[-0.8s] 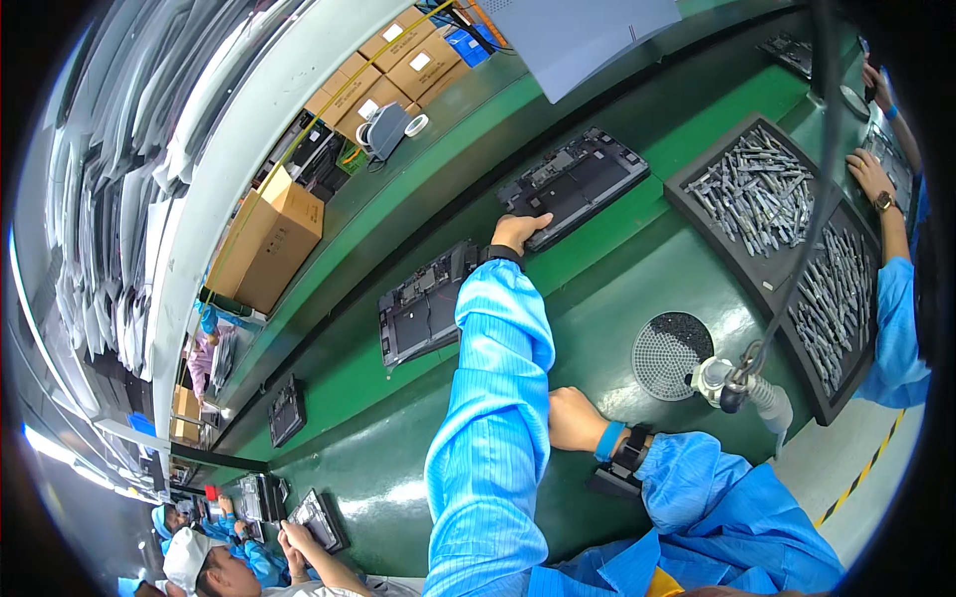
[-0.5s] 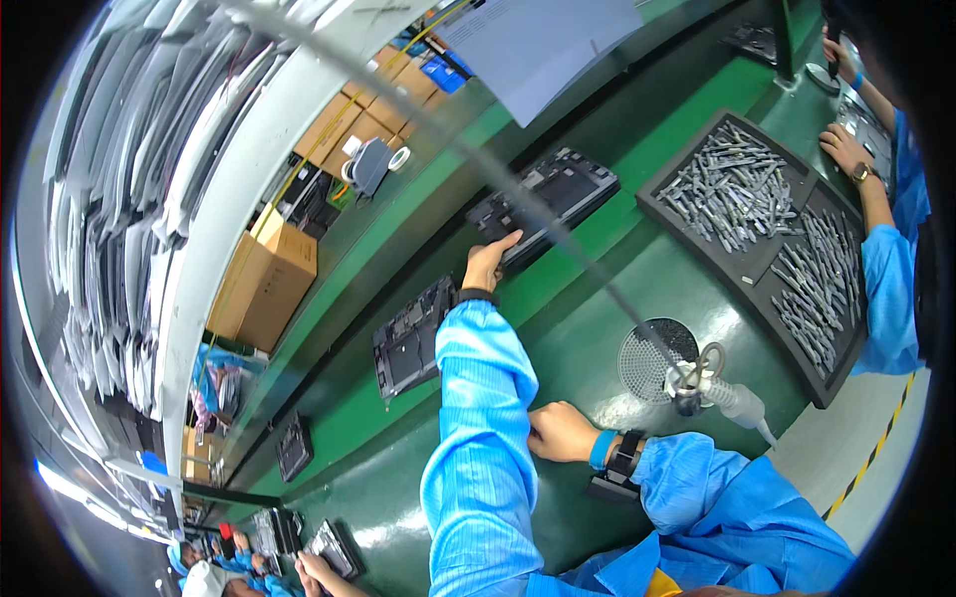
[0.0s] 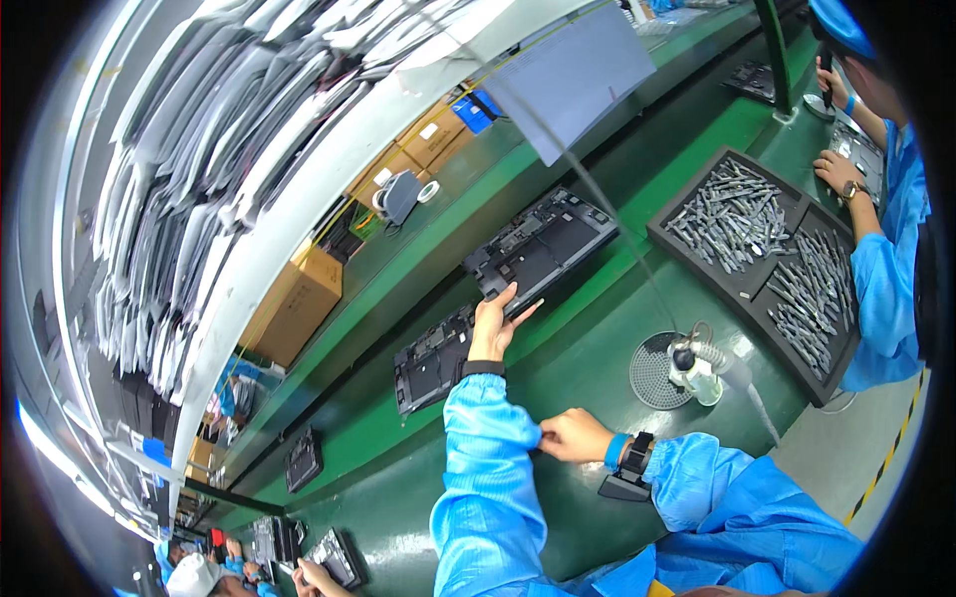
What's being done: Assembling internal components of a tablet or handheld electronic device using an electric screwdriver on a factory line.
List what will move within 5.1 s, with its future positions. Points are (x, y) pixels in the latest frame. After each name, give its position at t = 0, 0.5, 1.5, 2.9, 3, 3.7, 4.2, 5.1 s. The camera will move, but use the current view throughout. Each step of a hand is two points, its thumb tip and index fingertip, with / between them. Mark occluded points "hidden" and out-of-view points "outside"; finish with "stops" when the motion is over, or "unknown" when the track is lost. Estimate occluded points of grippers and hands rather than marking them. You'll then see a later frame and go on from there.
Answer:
open gray tablet chassis: (541, 248) (558, 453) (615, 469) (616, 477) stops
small black speaker module: hidden (507, 484) (539, 509) (507, 492) (508, 492) (515, 500) (507, 500) (493, 506)
left hand: (512, 285)/(516, 282) (514, 511)/(515, 496) (516, 474)/(507, 467) (517, 499)/(510, 479) (518, 500)/(510, 479) (520, 501)/(521, 481) (517, 499)/(517, 486) (517, 517)/(495, 469)
right hand: (542, 443)/(539, 441) (590, 493)/(583, 479) (569, 520)/(557, 501) (541, 482)/(541, 470) (536, 486)/(536, 476) (532, 486)/(529, 483) (535, 489)/(529, 480) (521, 494)/(522, 490)

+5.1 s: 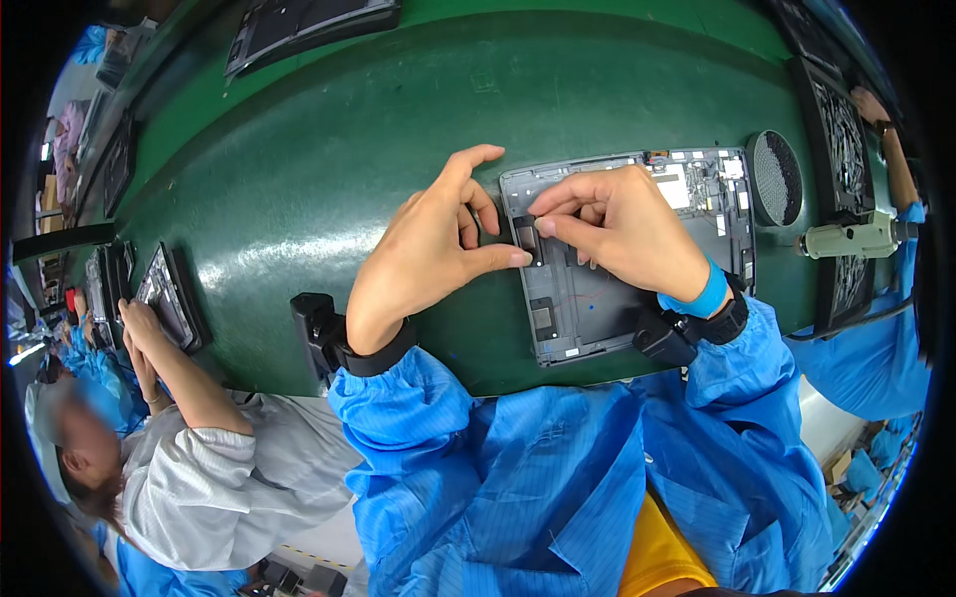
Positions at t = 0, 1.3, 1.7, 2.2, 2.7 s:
open gray tablet chassis: (630, 254) (624, 255) (618, 247) (611, 246) (572, 261)
small black speaker module: (526, 237) (530, 236) (551, 257) stops
pale green electric screwdriver: (851, 237) (851, 237) (851, 237) (841, 220) (871, 260)
left hand: (517, 263)/(500, 156) (535, 249)/(514, 173) (529, 239)/(508, 169) (519, 240)/(500, 173) (463, 275)/(448, 193)
right hand: (551, 223)/(544, 214) (624, 230)/(620, 207) (818, 250)/(816, 230) (841, 206)/(824, 178) (883, 248)/(843, 196)

